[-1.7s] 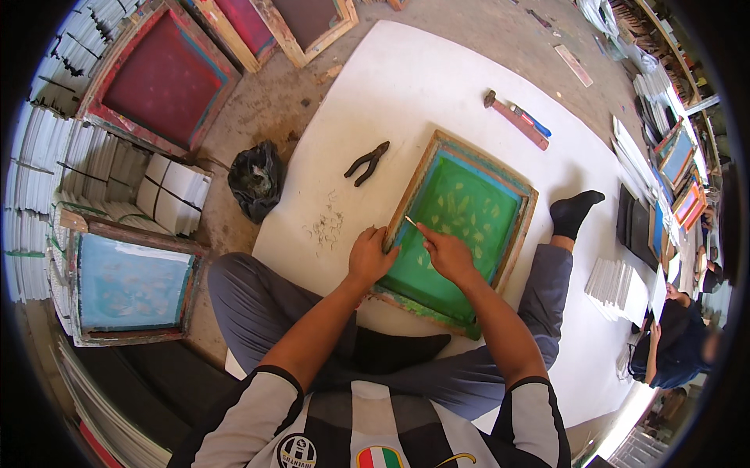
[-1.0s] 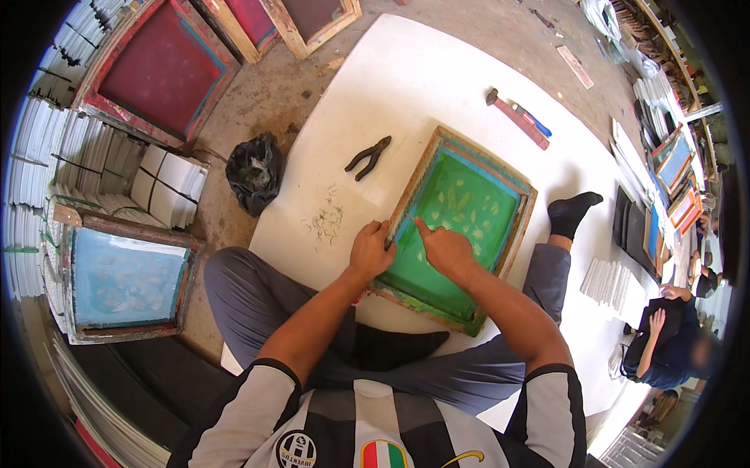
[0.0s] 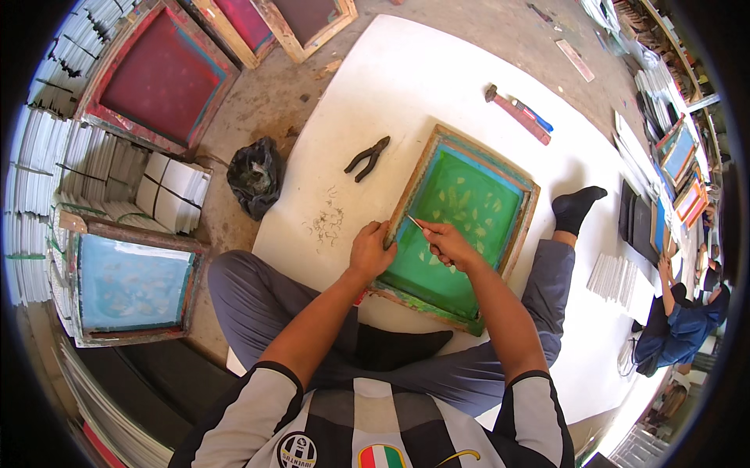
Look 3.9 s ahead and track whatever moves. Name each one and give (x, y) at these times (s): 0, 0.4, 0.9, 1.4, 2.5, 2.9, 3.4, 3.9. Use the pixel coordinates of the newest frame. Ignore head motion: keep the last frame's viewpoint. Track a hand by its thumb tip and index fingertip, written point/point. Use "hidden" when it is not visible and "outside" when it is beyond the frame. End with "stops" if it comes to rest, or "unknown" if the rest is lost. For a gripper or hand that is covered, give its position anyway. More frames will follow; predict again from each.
right hand: (424, 233)/(418, 220) (427, 235)/(427, 226) (435, 229)/(427, 215) (426, 242)/(420, 227) (427, 247)/(420, 228) (427, 238)/(418, 224) (421, 241)/(412, 225) (419, 248)/(413, 234)

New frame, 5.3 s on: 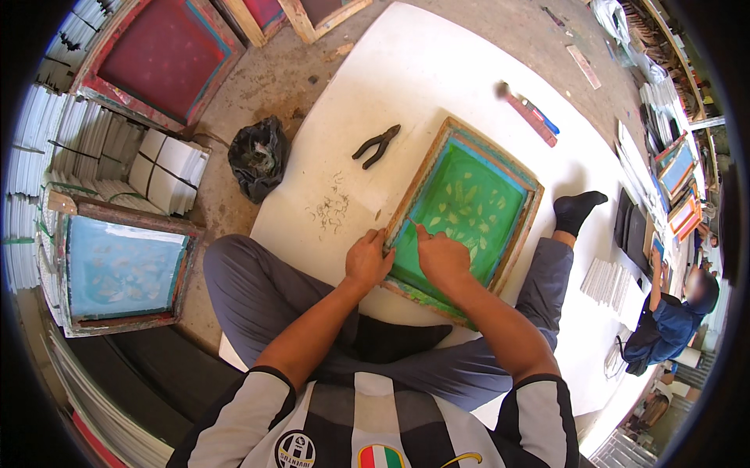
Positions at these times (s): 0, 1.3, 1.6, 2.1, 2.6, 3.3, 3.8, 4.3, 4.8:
red-handled screwdriver: (420, 228) (421, 232) (417, 231) (418, 232) (418, 232) (414, 237) (414, 238) (412, 238) (415, 245)

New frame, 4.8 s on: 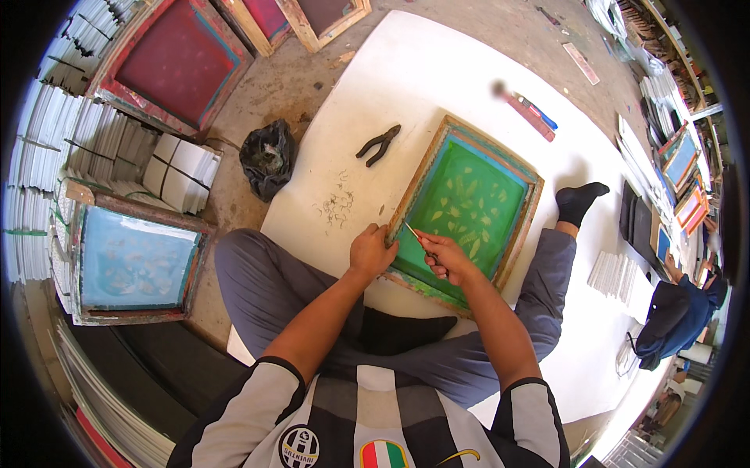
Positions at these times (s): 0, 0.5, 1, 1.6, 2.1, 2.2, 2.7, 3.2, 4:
right hand: (423, 241)/(417, 233) (422, 252)/(418, 234) (423, 256)/(413, 233) (418, 247)/(412, 235) (423, 247)/(419, 232) (424, 245)/(420, 232) (427, 246)/(422, 231) (421, 256)/(415, 239) (419, 259)/(412, 240)

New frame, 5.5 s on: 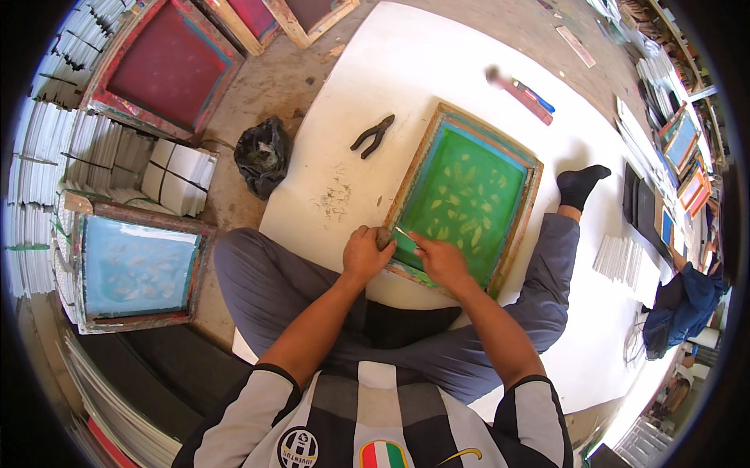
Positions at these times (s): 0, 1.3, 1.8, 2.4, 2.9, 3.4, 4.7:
red-handled screwdriver: (410, 238) (403, 237) (406, 237) (405, 237) (403, 236) (407, 243) (398, 248)
left hand: (393, 242)/(379, 231) (387, 245)/(374, 239) (389, 246)/(376, 240) (387, 247)/(375, 241) (386, 247)/(374, 240) (386, 252)/(368, 243) (384, 258)/(371, 245)
right hand: (418, 252)/(412, 234) (408, 253)/(402, 233) (412, 256)/(407, 234) (414, 250)/(406, 237) (413, 246)/(402, 235) (417, 261)/(409, 238) (411, 264)/(401, 249)

